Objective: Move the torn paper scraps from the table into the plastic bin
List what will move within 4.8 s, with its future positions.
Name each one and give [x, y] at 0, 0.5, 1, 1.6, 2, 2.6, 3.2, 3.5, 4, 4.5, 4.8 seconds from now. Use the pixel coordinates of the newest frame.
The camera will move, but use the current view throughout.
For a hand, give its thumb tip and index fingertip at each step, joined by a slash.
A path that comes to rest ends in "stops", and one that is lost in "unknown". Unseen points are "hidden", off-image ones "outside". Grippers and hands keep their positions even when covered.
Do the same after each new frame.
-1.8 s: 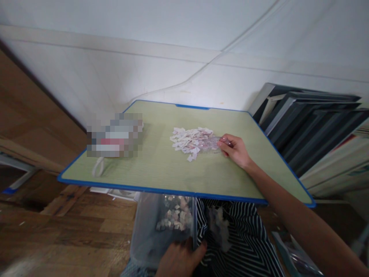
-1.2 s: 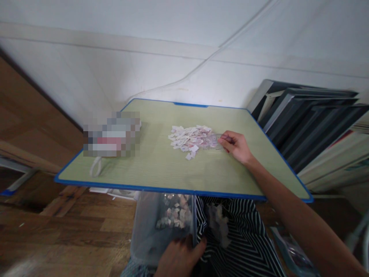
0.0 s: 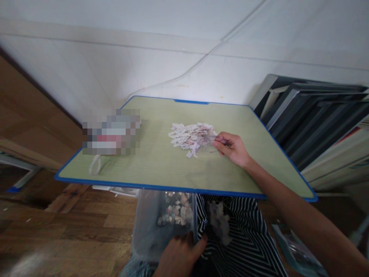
clear plastic protractor: [206, 144] [206, 151] [222, 172] [211, 143] [208, 144] [197, 163] [191, 170] [195, 159] [208, 144] [203, 150] [202, 150]
right hand: [211, 143]/[218, 148] [210, 149]/[218, 152] [221, 166]/[230, 166] [216, 141]/[221, 146] [213, 143]/[220, 147] [201, 157]/[210, 161] [197, 166]/[205, 169] [203, 155]/[211, 159] [212, 144]/[218, 149] [208, 147]/[215, 152] [208, 148]/[216, 152]

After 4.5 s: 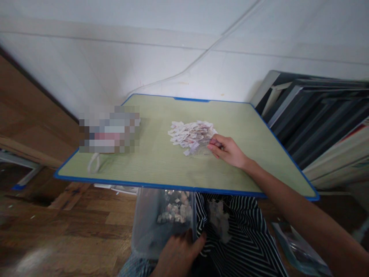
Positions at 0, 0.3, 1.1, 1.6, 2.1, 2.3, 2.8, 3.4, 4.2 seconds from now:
clear plastic protractor: [202, 148] [202, 148] [206, 144] [203, 147] [207, 149] [207, 149] [214, 150] [220, 166] [209, 146]
right hand: [208, 145]/[215, 150] [208, 146]/[216, 150] [209, 144]/[218, 149] [209, 145]/[218, 150] [212, 145]/[222, 151] [212, 145]/[221, 150] [218, 146]/[228, 150] [221, 159]/[230, 160] [214, 143]/[221, 147]

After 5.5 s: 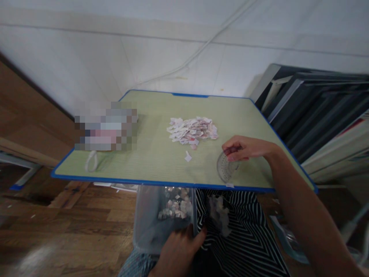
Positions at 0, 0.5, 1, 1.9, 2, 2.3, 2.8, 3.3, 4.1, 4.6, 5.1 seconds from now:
clear plastic protractor: [227, 166] [223, 160] [237, 169] [204, 151] [205, 146] [203, 146] [202, 143] [198, 151] [200, 152] [198, 155] [207, 157]
square white paper scrap: [188, 158] [188, 158] [188, 158] [188, 158] [188, 158] [188, 158] [188, 158] [188, 165] [187, 164] [187, 164] [196, 168]
right hand: [227, 162]/[237, 160] [227, 154]/[236, 154] [237, 163]/[246, 160] [208, 145]/[218, 147] [209, 143]/[219, 147] [207, 144]/[217, 148] [207, 142]/[216, 146] [204, 150]/[214, 153] [205, 148]/[215, 152] [204, 152]/[214, 155] [211, 152]/[223, 154]

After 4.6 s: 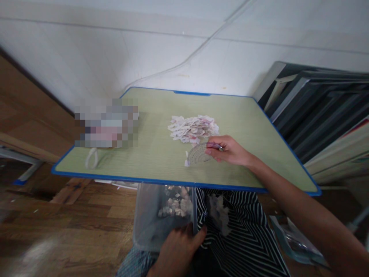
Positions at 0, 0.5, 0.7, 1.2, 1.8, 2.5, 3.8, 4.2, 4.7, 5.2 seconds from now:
clear plastic protractor: [199, 154] [209, 155] [213, 154] [226, 154] [234, 172] [214, 150] [205, 152] [209, 151] [215, 156] [236, 173]
square white paper scrap: [187, 163] [197, 167] [201, 166] [217, 173] [235, 200] hidden hidden hidden hidden hidden
narrow white paper scrap: [186, 153] [186, 153] [186, 153] [186, 153] [186, 153] [186, 153] [186, 153] [186, 153] [197, 163] [222, 186]
right hand: [206, 151]/[215, 154] [212, 151]/[224, 153] [216, 152]/[226, 153] [226, 151]/[239, 152] [231, 168]/[245, 165] [218, 150]/[233, 149] [208, 152]/[222, 155] [209, 151]/[224, 153] [216, 156]/[232, 154] [238, 173]/[251, 169]

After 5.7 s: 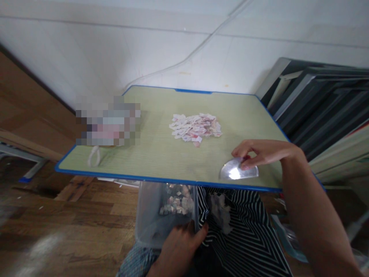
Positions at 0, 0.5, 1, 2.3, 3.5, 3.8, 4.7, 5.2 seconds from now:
clear plastic protractor: [238, 169] [207, 153] [185, 159] [178, 147] [218, 124] [222, 131] [209, 145] [209, 139]
right hand: [240, 170]/[254, 166] [210, 154]/[225, 159] [190, 159]/[202, 164] [179, 146]/[191, 151] [225, 123]/[223, 131] [225, 128]/[227, 132] [214, 141]/[222, 147] [214, 138]/[221, 144]

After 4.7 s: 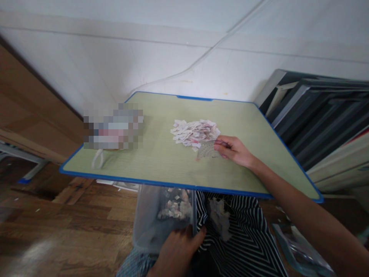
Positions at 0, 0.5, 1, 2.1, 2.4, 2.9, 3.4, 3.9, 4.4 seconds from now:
clear plastic protractor: [209, 150] [208, 145] [207, 145] [227, 160] [228, 160] [234, 173] [219, 148] [214, 153] [213, 151]
white paper scrap: hidden hidden hidden [217, 171] [220, 176] [234, 193] hidden hidden hidden
right hand: [213, 147]/[221, 153] [213, 144]/[220, 149] [212, 145]/[219, 151] [229, 154]/[236, 157] [228, 154]/[237, 158] [232, 168]/[244, 167] [222, 142]/[228, 147] [215, 150]/[228, 154] [213, 152]/[228, 155]

